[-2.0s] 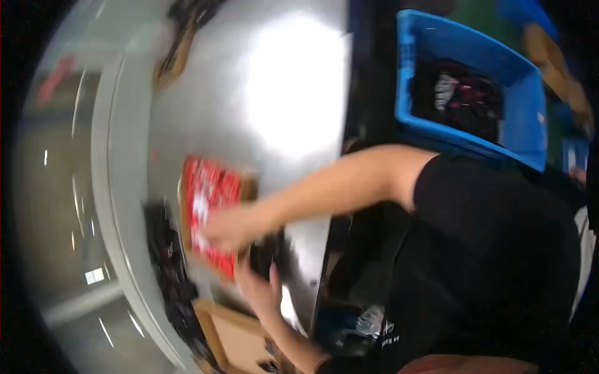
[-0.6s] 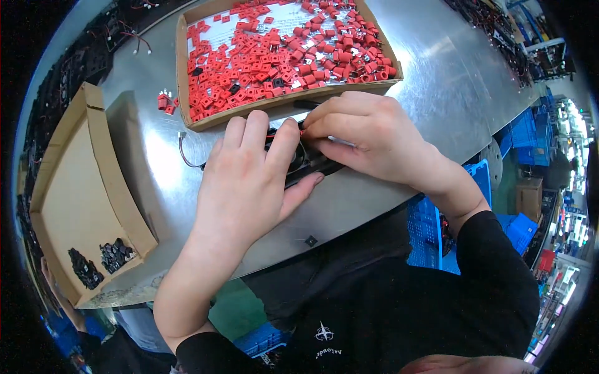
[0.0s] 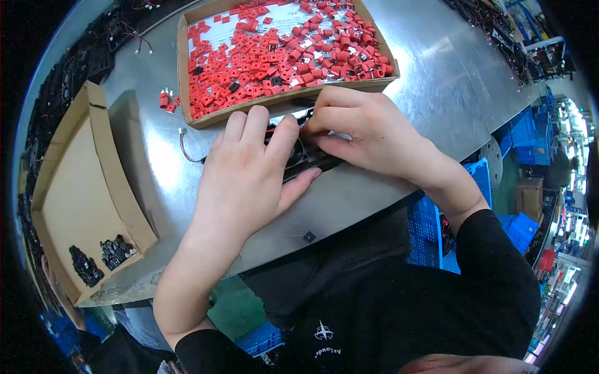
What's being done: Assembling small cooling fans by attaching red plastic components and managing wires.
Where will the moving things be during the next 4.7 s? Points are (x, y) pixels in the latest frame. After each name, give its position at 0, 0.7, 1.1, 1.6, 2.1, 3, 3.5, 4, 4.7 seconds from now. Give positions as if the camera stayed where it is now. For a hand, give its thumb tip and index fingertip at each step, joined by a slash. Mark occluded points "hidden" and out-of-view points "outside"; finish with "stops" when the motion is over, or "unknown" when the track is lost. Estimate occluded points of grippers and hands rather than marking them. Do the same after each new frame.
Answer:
black dual-fan housing: (290, 152) (293, 151) (261, 142) (290, 151) stops
black-handled cutting pliers: (338, 163) (338, 163) (338, 165) (395, 95) (384, 99) (378, 96) (351, 110) (324, 121) (357, 110)
small red square plastic piece: (302, 131) (305, 133) (274, 124) (308, 135) (309, 137) (309, 136) (309, 138) (311, 139) hidden
left hand: (304, 171)/(287, 128) (299, 173)/(286, 123) (277, 161)/(254, 114) (310, 171)/(290, 133) (309, 171)/(289, 136) (308, 170)/(298, 118) (306, 173)/(289, 134) (306, 172)/(284, 134) (310, 174)/(275, 128)
right hand: (323, 139)/(313, 130) (328, 134)/(323, 124) (337, 168)/(311, 106) (470, 23)/(388, 21) (485, 69)/(361, 98) (496, 86)/(394, 20) (487, 116)/(366, 31) (424, 124)/(316, 44) (480, 106)/(318, 97)

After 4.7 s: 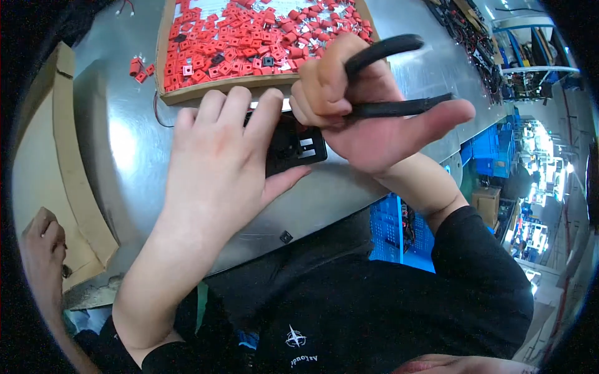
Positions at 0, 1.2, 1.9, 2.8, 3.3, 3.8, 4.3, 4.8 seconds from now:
black dual-fan housing: (279, 142) (281, 151) (285, 151) (277, 152) (286, 155) stops
black-handled cutting pliers: (359, 103) (384, 114) (357, 109) (353, 97) (377, 104) (378, 129) (379, 118) (372, 115)
small red square plastic piece: hidden (312, 144) hidden hidden (311, 134) (310, 132) (310, 130) hidden
left hand: (293, 166)/(263, 111) (288, 184)/(269, 121) (278, 180)/(282, 109) (284, 174)/(271, 116) (299, 179)/(264, 138) (298, 176)/(263, 137) (302, 173)/(263, 132) (297, 180)/(263, 133)
right hand: (482, 119)/(331, 81) (504, 132)/(370, 85) (470, 89)/(307, 111) (450, 57)/(313, 142) (499, 140)/(364, 55) (455, 193)/(324, 109) (499, 174)/(383, 71) (505, 154)/(315, 85)

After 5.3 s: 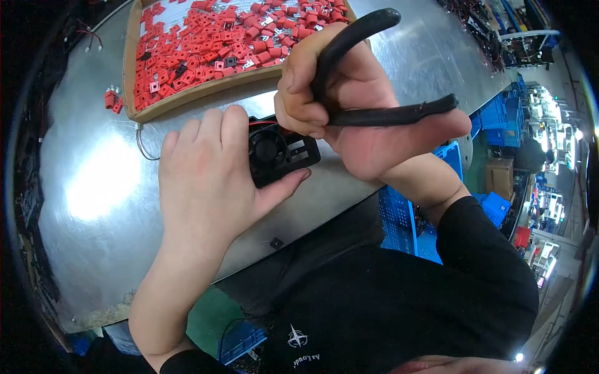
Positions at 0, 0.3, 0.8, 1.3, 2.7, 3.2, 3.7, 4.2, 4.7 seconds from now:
black dual-fan housing: (265, 151) (266, 151) (255, 157) (283, 208) (265, 141) (264, 140) (278, 141) (274, 139) (265, 142)
black-handled cutting pliers: (335, 108) (332, 115) (319, 158) (343, 231) (332, 123) (339, 123) (314, 109) (370, 63) (330, 73)
small red square plastic piece: hidden hidden hidden hidden hidden (281, 117) (287, 116) (292, 116) (294, 131)
left hand: (284, 174)/(237, 135) (278, 175)/(239, 131) (263, 172)/(245, 129) (285, 221)/(280, 174) (275, 160)/(238, 124) (272, 158)/(237, 124) (282, 154)/(245, 124) (276, 161)/(243, 124) (277, 159)/(239, 127)
right hand: (493, 137)/(291, 79) (497, 141)/(277, 86) (394, 205)/(303, 202) (491, 245)/(353, 255) (468, 162)/(281, 81) (372, 94)/(283, 85) (447, 106)/(263, 87) (483, 49)/(335, 16) (436, 32)/(286, 44)

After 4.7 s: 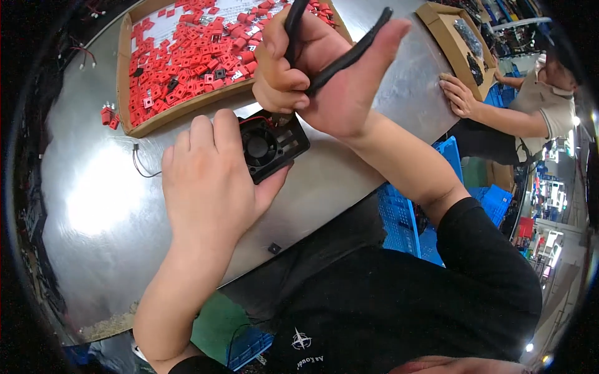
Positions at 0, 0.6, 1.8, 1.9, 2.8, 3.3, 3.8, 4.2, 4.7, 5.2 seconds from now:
black dual-fan housing: (257, 149) (264, 176) (280, 201) (281, 202) (278, 200) (271, 197) (274, 200) (268, 204) (332, 248) hidden
black-handled cutting pliers: (312, 78) (396, 153) (382, 226) (384, 227) (408, 226) (416, 239) (401, 223) (409, 213) hidden hidden
small red square plastic piece: (285, 137) (289, 158) (311, 189) (312, 189) (309, 186) (303, 184) (306, 186) (302, 193) hidden hidden
left hand: (270, 165)/(231, 136) (273, 200)/(253, 137) (289, 233)/(279, 166) (292, 232)/(281, 168) (282, 228)/(279, 164) (276, 227)/(275, 163) (276, 228)/(276, 164) (270, 233)/(272, 167) (309, 267)/(339, 217) (258, 229)/(287, 217)
right hand: (415, 26)/(268, 54) (441, 100)/(336, 82) (372, 270)/(392, 208) (372, 269)/(392, 207) (410, 216)/(377, 154) (410, 216)/(374, 148) (412, 248)/(386, 162) (449, 238)/(409, 163) (349, 272)/(337, 229) (441, 203)/(444, 198)

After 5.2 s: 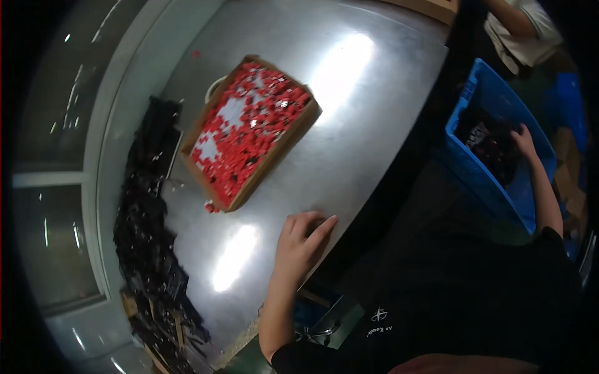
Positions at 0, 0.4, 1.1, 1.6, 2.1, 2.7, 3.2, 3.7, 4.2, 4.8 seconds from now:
black-handled cutting pliers: hidden hidden (338, 152) (341, 151) (343, 144) (360, 101) stops
black dual-fan housing: hidden hidden hidden hidden (129, 262) (220, 230) (234, 224) (230, 227) (237, 233) (228, 235)
red plastic socket with metal pins: hidden hidden hidden hidden hidden hidden (241, 182) (262, 232) (267, 246) hidden
left hand: (324, 232)/(333, 218) (286, 225)/(288, 211) (290, 284)/(270, 263) (180, 243)/(168, 233) (129, 267)/(127, 271) (190, 236)/(192, 203) (206, 223)/(211, 193) (206, 235)/(208, 205) (206, 239)/(215, 208) (206, 238)/(211, 211)
right hand: (507, 130)/(509, 121) (460, 129)/(455, 98) (339, 159)/(311, 131) (343, 160)/(316, 132) (326, 162)/(317, 117) (285, 108)/(284, 99) (251, 184)/(243, 176) (272, 235)/(260, 231) (279, 249)/(270, 244) (272, 252)/(264, 244)

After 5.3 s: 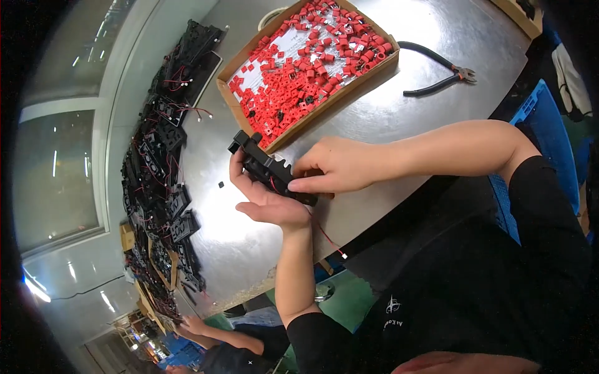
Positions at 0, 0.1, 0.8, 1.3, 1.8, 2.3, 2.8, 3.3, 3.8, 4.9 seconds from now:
black dual-fan housing: (272, 171) (272, 170) (277, 128) (283, 120) (281, 126) (280, 155) (283, 138) (281, 122) (281, 110) (275, 114)
left hand: (227, 202)/(241, 147) (233, 202)/(240, 144) (311, 171)/(297, 150) (274, 163)/(270, 146) (276, 175)/(264, 152) (218, 170)/(231, 163) (248, 161)/(226, 148) (328, 177)/(311, 172) (308, 160)/(282, 140) (284, 172)/(287, 149)
right hand: (300, 199)/(304, 182) (301, 199)/(307, 184) (291, 145)/(295, 156) (290, 133)/(293, 147) (294, 136)/(298, 148) (300, 168)/(304, 172) (295, 149)/(304, 156) (294, 134)/(298, 142) (298, 143)/(288, 140) (291, 138)/(291, 146)

